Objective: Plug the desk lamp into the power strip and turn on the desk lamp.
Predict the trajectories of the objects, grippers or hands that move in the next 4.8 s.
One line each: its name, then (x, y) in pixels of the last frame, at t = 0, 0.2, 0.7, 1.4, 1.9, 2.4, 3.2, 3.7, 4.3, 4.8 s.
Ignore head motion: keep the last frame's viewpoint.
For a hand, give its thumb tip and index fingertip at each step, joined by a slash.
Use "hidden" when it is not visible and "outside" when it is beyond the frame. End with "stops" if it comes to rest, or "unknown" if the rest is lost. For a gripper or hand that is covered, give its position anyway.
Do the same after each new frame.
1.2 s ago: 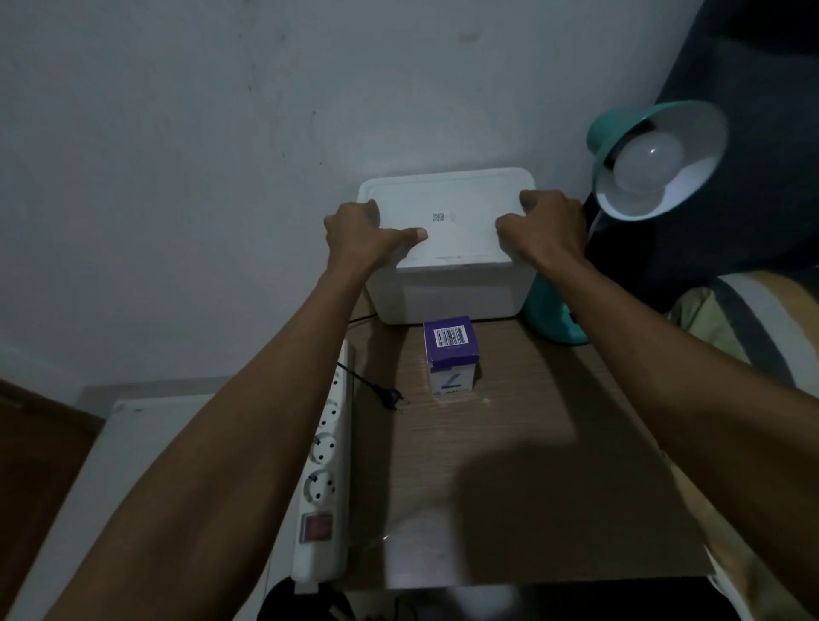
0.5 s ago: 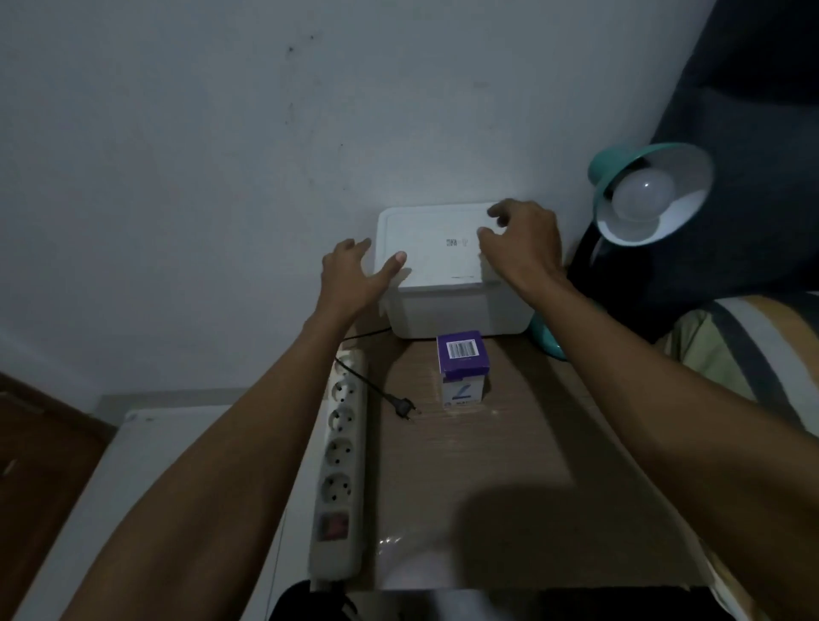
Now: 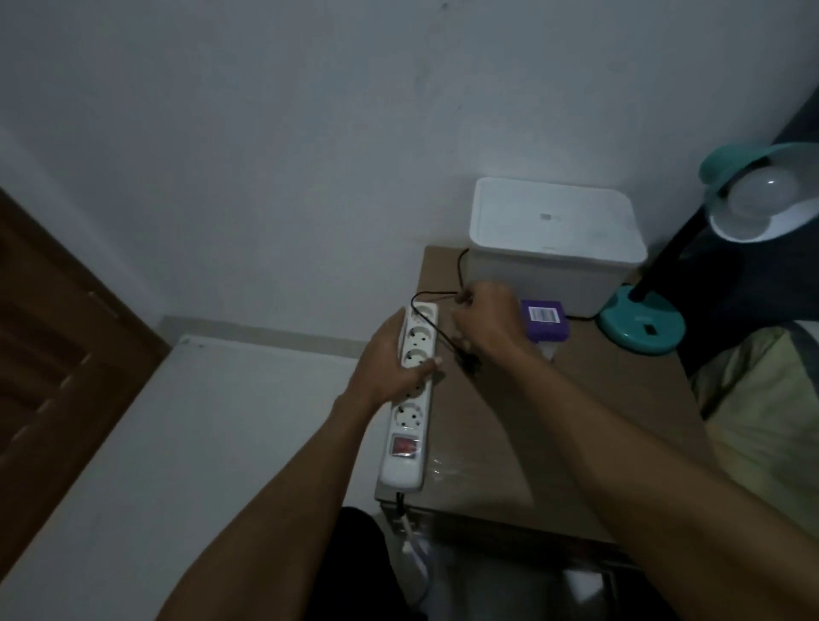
black lamp plug: (468, 362) (462, 354) (455, 332) (423, 331) (422, 330) (417, 333) (409, 338) stops
left hand: (439, 363)/(412, 312) (443, 392)/(411, 327) (445, 401)/(407, 321) (441, 404)/(410, 322) (442, 405)/(413, 326) (464, 395)/(440, 326) (652, 377)/(633, 340) (632, 353)/(622, 322) stops
right hand: (460, 309)/(455, 306) (456, 351)/(457, 334) (452, 336)/(449, 332) (414, 336)/(415, 331) (414, 337)/(415, 334) (504, 400)/(500, 393) (666, 362)/(668, 348) (652, 351)/(653, 329) stops

